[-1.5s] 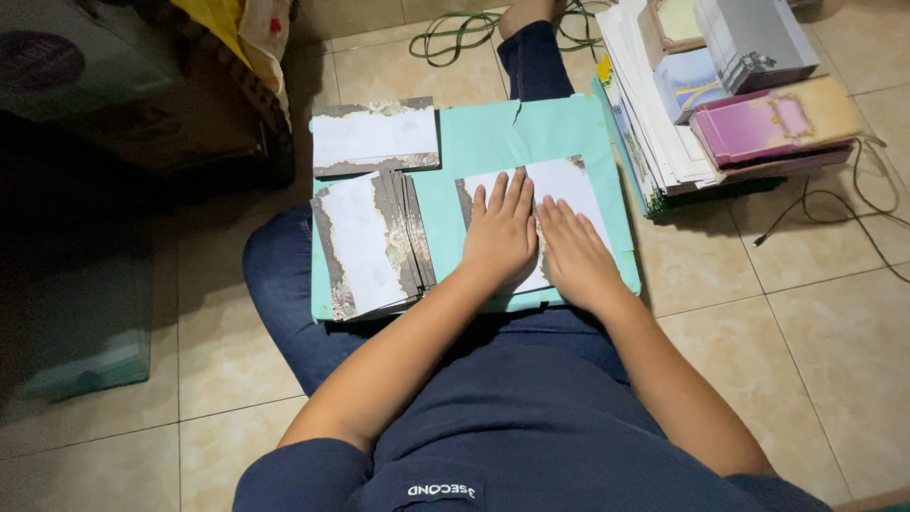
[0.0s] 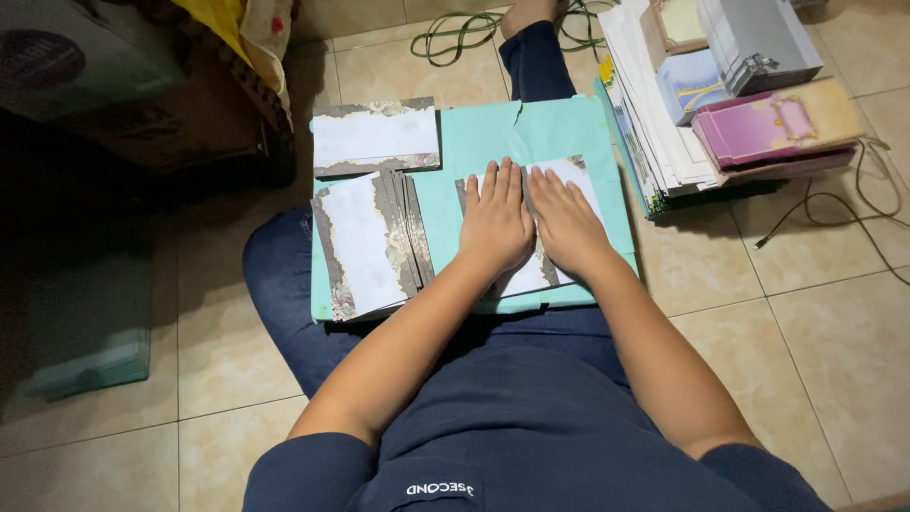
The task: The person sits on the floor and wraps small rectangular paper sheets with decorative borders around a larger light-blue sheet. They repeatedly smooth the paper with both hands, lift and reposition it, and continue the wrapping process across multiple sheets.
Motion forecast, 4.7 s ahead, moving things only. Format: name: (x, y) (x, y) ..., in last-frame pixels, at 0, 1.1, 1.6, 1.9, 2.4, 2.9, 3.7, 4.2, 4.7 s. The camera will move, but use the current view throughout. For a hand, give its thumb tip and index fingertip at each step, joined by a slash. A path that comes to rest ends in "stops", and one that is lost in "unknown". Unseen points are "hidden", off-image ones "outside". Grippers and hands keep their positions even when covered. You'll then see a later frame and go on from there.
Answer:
left hand: (525, 206)/(516, 169) (528, 189)/(524, 158) (533, 213)/(526, 175) (534, 206)/(523, 168) (530, 202)/(520, 165) (532, 205)/(523, 167) (538, 223)/(532, 186) (541, 259)/(534, 216) (526, 314)/(546, 251)
right hand: (541, 213)/(528, 179) (556, 261)/(546, 226) (547, 228)/(536, 192) (561, 269)/(549, 233) (551, 236)/(533, 202) (541, 204)/(533, 169) (546, 230)/(540, 196) (538, 211)/(527, 178) (553, 195)/(538, 174)

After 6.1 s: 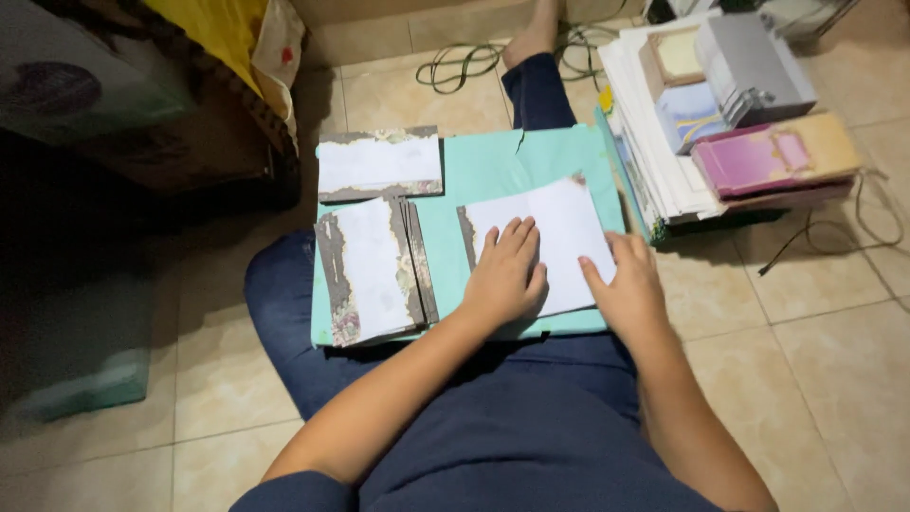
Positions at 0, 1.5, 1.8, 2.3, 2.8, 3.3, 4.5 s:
white card with gray floral border: (537, 252) (505, 256) (505, 258) (502, 253) stops
left hand: (543, 267)/(537, 230) (530, 242)/(527, 206) (527, 238)/(522, 201) (521, 226)/(514, 190) stops
right hand: (582, 257)/(608, 236) (555, 276)/(535, 244) (540, 244)/(529, 210) (528, 221)/(518, 190) (541, 241)/(530, 210) (547, 266)/(535, 231) (547, 278)/(536, 241)

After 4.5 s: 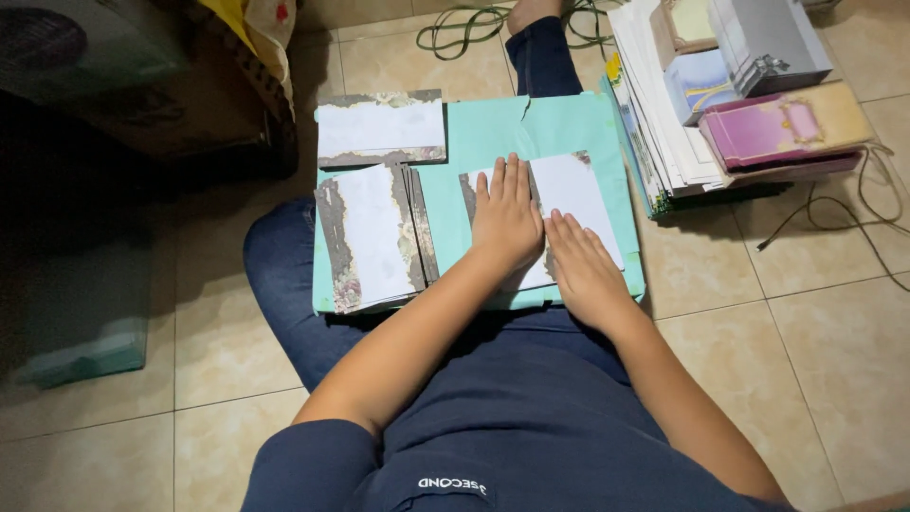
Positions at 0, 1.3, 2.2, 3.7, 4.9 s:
white card with gray floral border: (508, 230) (512, 234) (509, 238) (367, 244) (367, 244)
white card with gray floral border: (569, 196) (569, 196) (569, 196) (539, 232) (512, 233)
left hand: (534, 203)/(523, 166) (540, 215)/(533, 177) (558, 292)/(547, 231) (552, 252)/(554, 217) (531, 222)/(530, 177)
right hand: (557, 260)/(546, 222) (559, 267)/(552, 229) (571, 251)/(557, 226) (569, 260)/(613, 222) (556, 273)/(538, 238)

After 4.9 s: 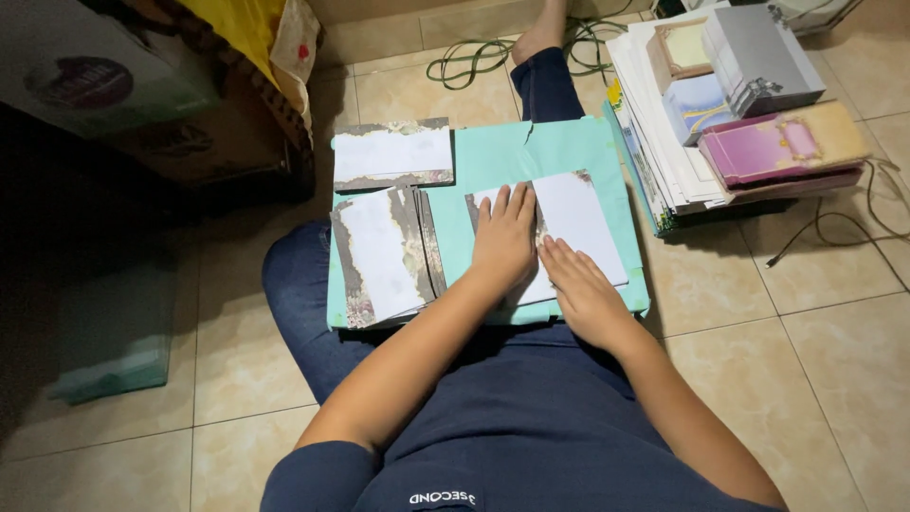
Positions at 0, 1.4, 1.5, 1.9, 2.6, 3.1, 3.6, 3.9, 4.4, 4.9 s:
left hand: (533, 236)/(531, 193) (529, 218)/(526, 184) (528, 216)/(526, 185) (527, 215)/(526, 182) (528, 216)/(526, 182) (531, 214)/(533, 182) stops
right hand: (558, 284)/(540, 250) (553, 247)/(540, 215) (547, 232)/(534, 198) (559, 265)/(545, 231) (559, 264)/(536, 234) (552, 250)/(541, 216) (544, 222)/(533, 194) (558, 264)/(544, 232) (544, 227)/(532, 196) (545, 229)/(535, 197)

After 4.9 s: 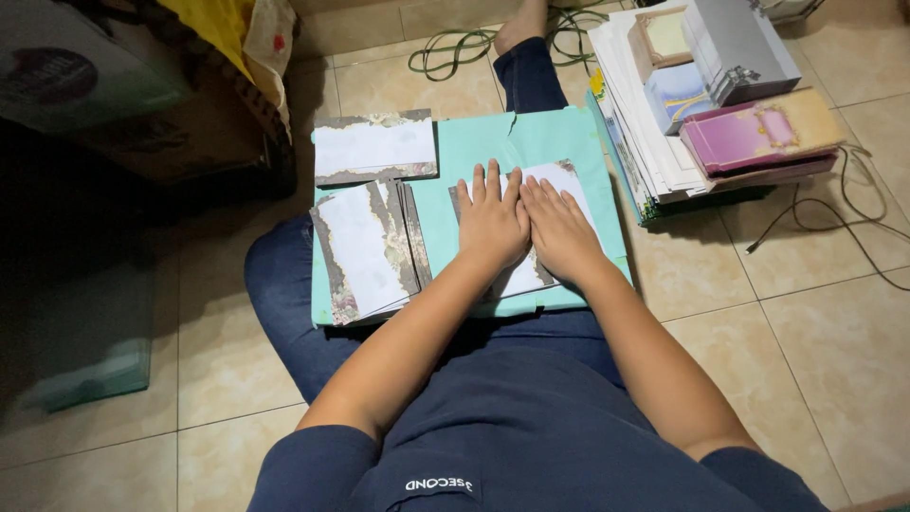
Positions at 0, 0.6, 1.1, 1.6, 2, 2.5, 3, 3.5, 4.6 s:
left hand: (522, 203)/(516, 173) (521, 204)/(512, 173) (520, 205)/(509, 171) (521, 207)/(514, 174) (531, 232)/(524, 200) (528, 217)/(518, 184) (527, 204)/(517, 171) (533, 241)/(523, 206) (541, 266)/(544, 226)
right hand: (533, 221)/(522, 189) (534, 225)/(524, 192) (542, 246)/(529, 214) (537, 230)/(526, 199) (540, 239)/(530, 209) (547, 264)/(536, 228) (546, 254)/(535, 219) (533, 208)/(520, 179) (551, 243)/(547, 216)

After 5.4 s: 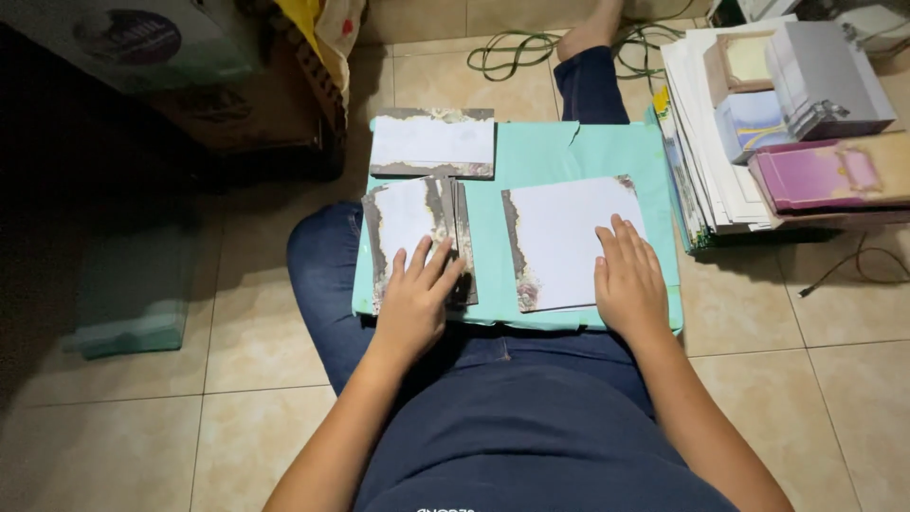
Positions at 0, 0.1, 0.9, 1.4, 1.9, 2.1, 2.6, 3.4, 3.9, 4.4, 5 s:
white card with gray floral border: (412, 246) (411, 244) (419, 226) stops
white card with gray floral border: (573, 243) (573, 243) (572, 242) (556, 236) (562, 232) (550, 239) (541, 241) (542, 233) stops
left hand: (439, 288)/(464, 260) (457, 303)/(470, 270) (580, 263)/(575, 222) (585, 237)/(577, 226) (582, 236)/(571, 225) (538, 243)/(534, 195) (566, 223)/(570, 182) (565, 209)/(561, 174) (568, 207)/(571, 174) (572, 213)/(568, 178) (570, 203)/(567, 169)
right hand: (599, 259)/(599, 233) (599, 258)/(598, 233) (596, 263)/(635, 229) (598, 266)/(599, 229) (610, 278)/(611, 238) (589, 255)/(581, 221) (585, 262)/(573, 228) (584, 237)/(578, 205) (586, 263)/(582, 226) (585, 277)/(583, 239) (584, 267)/(580, 231)

